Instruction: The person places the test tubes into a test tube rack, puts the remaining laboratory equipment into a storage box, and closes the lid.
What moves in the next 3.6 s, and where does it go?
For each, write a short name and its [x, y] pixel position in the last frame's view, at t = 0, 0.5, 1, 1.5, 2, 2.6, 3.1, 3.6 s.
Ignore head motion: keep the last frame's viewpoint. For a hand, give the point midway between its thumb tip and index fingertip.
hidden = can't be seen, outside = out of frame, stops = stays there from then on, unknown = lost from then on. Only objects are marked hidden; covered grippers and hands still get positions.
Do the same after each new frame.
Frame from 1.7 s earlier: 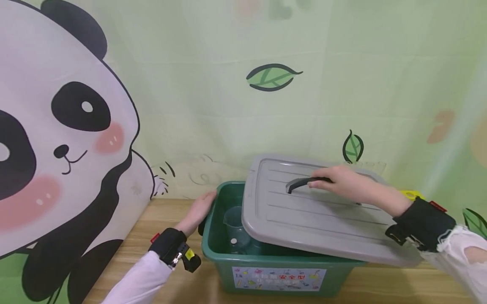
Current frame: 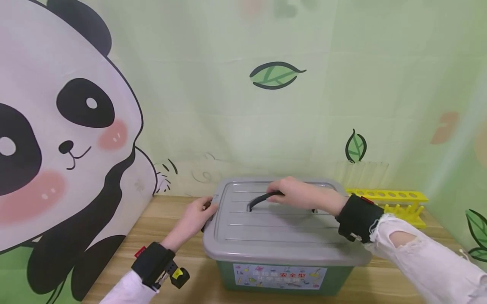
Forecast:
right hand: [264, 197] [280, 193] [285, 191] [288, 195] [321, 185] [345, 203] [341, 211] unknown

